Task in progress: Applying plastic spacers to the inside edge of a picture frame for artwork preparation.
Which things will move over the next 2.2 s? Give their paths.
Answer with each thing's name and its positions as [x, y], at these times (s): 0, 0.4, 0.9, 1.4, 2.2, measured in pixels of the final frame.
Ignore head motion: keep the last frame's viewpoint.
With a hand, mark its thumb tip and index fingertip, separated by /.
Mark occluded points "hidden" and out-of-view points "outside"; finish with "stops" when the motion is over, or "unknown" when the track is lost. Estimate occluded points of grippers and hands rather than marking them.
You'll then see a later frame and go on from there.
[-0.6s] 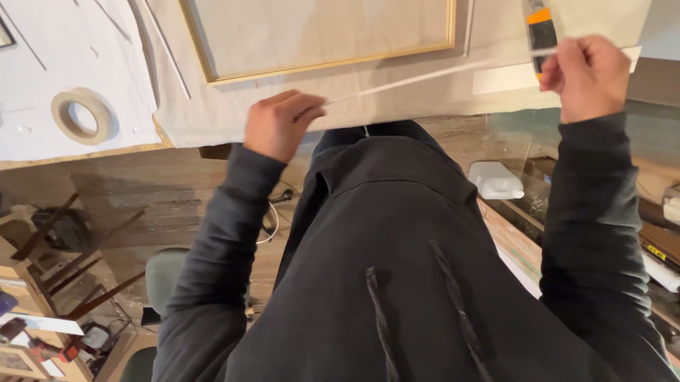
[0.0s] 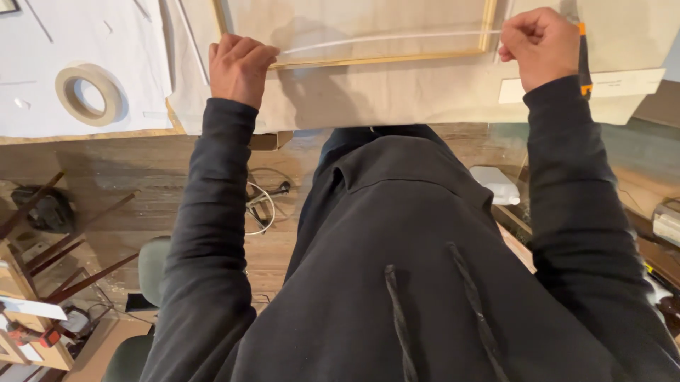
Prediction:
thin white plastic spacer strip: [391, 36] [398, 54] [400, 59] [376, 58] [375, 50]
left hand: [270, 58]/[275, 52] [268, 67]/[261, 55] [267, 70]/[260, 66] [257, 70]/[254, 69] [252, 63]/[247, 63]
right hand: [512, 30]/[514, 29] [527, 36]/[526, 35] [520, 49]/[520, 42] [491, 62]/[492, 60] [431, 76]/[452, 47]

